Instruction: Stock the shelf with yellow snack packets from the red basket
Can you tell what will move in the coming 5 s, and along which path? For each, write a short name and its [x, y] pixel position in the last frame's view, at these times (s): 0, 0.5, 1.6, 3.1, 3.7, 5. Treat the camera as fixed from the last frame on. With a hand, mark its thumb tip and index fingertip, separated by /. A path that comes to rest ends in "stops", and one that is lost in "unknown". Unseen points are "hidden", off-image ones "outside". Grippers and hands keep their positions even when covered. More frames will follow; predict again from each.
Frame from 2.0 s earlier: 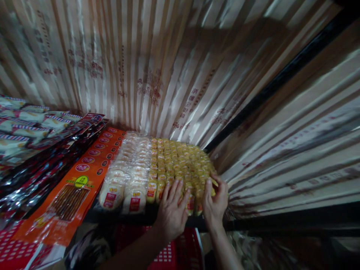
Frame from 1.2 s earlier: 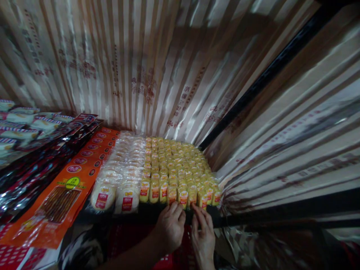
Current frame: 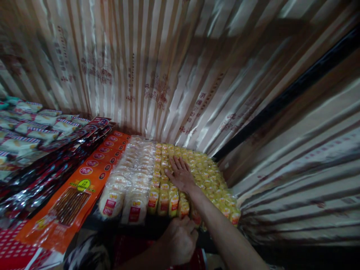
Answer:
yellow snack packet with red label: hidden [184, 209] [199, 217] [197, 215] [196, 213] [194, 209]
left hand: [196, 242]/[192, 241] [197, 249]/[193, 244] [193, 239]/[191, 237] [193, 243]/[191, 243] [189, 239]/[190, 229] [204, 249]/[208, 232]

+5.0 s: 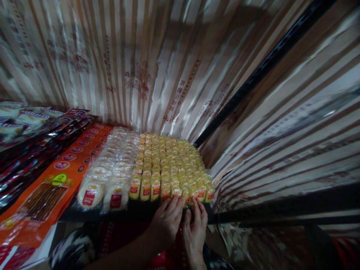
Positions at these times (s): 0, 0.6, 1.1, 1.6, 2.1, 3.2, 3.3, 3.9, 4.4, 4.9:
left hand: [181, 220]/[185, 206] [181, 221]/[185, 206] [170, 218]/[172, 207] [154, 209]/[161, 199] [153, 206]/[157, 194] [152, 207]/[159, 201] [151, 206]/[158, 199] [135, 198]/[136, 184] [140, 195]/[140, 182] [138, 195]/[142, 183]
right hand: [188, 210]/[193, 199] [185, 204]/[193, 197] [185, 212]/[186, 203] [148, 163]/[152, 153] [142, 155]/[150, 148] [146, 147]/[152, 142] [146, 145]/[151, 140] [116, 146]/[124, 140] [108, 145]/[115, 137] [118, 136]/[125, 132]

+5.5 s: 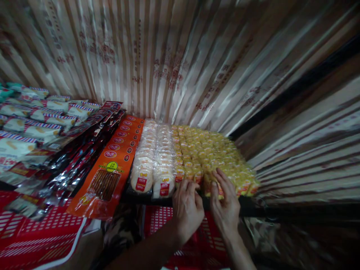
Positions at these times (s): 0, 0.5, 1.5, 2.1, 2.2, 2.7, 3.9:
yellow snack packet with red label: hidden [223, 186] [223, 185] [220, 184] [221, 184] [223, 186] [218, 191]
left hand: [193, 195]/[201, 190] [197, 202]/[206, 196] [209, 200]/[215, 196] [209, 201]/[215, 198] [209, 201]/[216, 198] [218, 212]/[230, 204] [216, 250]/[225, 240]
right hand: [214, 183]/[211, 171] [215, 204]/[213, 191] [220, 203]/[216, 192] [219, 201]/[219, 191] [221, 201]/[219, 191] [227, 203]/[230, 192] [218, 221]/[220, 206]

